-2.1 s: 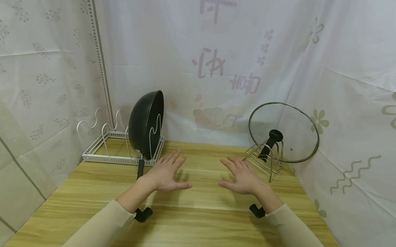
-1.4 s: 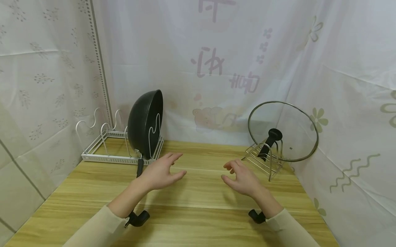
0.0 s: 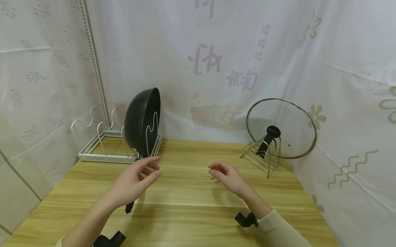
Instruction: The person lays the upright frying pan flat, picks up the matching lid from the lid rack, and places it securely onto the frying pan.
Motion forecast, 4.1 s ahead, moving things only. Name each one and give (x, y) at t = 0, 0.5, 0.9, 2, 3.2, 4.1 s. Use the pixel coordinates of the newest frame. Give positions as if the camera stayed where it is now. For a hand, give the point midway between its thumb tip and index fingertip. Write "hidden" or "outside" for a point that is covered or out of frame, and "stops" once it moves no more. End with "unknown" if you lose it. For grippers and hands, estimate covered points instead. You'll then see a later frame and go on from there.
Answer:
left hand: (155, 166) (141, 166) (130, 170) (131, 180) (142, 191) (140, 191)
right hand: (204, 170) (194, 172) (186, 171) (160, 166) (134, 162) (125, 158)

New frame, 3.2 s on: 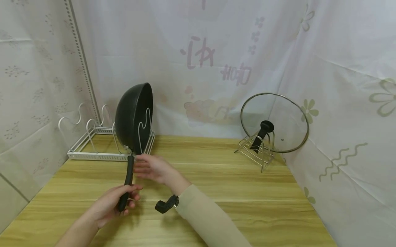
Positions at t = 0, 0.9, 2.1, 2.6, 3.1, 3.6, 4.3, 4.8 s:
left hand: (135, 189) (133, 189) (129, 189) (129, 189) (126, 192) stops
right hand: (127, 160) (116, 155) stops

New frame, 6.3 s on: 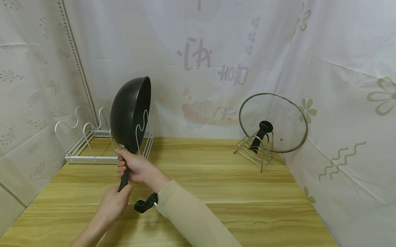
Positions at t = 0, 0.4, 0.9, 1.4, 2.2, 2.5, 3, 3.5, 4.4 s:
black frying pan: (131, 116) (130, 113) (128, 110) (126, 106) (122, 99) (122, 96) (124, 94) (125, 92) (132, 89)
left hand: (123, 194) (122, 193) (120, 192) (119, 191) (116, 189) (116, 189) (117, 187) (118, 187) (121, 186)
right hand: (112, 156) (110, 155) (109, 153) (106, 151) (101, 147) (100, 146) (101, 144) (103, 143) (110, 141)

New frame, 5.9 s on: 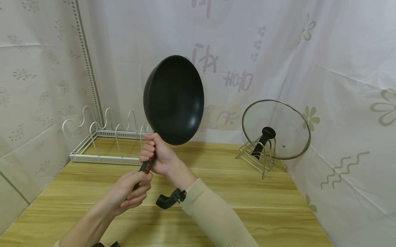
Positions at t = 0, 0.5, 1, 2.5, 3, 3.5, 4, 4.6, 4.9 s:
black frying pan: (173, 102) (183, 104) (188, 104) (197, 116) (200, 117) (200, 120) (203, 124) (203, 128) (203, 131)
left hand: (137, 184) (143, 181) (146, 180) (153, 176) (157, 175) (159, 177) (161, 178) (164, 180) (165, 182)
right hand: (144, 142) (152, 141) (156, 140) (167, 141) (171, 141) (173, 143) (176, 146) (177, 149) (178, 151)

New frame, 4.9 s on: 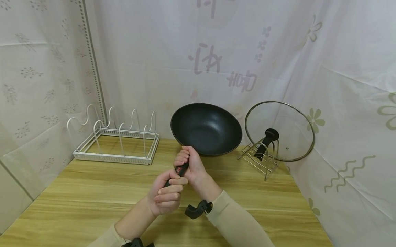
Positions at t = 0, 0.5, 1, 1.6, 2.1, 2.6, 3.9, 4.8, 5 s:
black frying pan: (206, 131) (205, 133) (206, 135) (207, 136) (207, 139) (207, 141) (206, 147) stops
left hand: (168, 182) (173, 186) (175, 187) (176, 189) (176, 190) (178, 192) (180, 195) stops
right hand: (181, 151) (182, 154) (184, 156) (185, 157) (185, 159) (186, 162) (187, 167) stops

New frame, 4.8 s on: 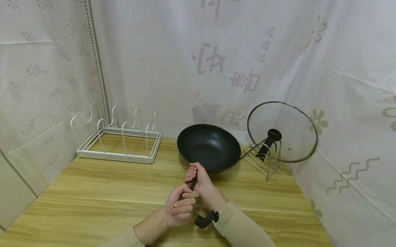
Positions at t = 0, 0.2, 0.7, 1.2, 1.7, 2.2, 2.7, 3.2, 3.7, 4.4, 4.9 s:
left hand: (182, 196) (181, 196) (182, 196) (182, 196) (184, 195) (188, 196) (182, 195) (172, 194) (165, 185) (175, 182) (184, 185)
right hand: (188, 168) (188, 168) (187, 168) (185, 168) (184, 169) (182, 171) (186, 174) (192, 177) (204, 177) (227, 162) (240, 152)

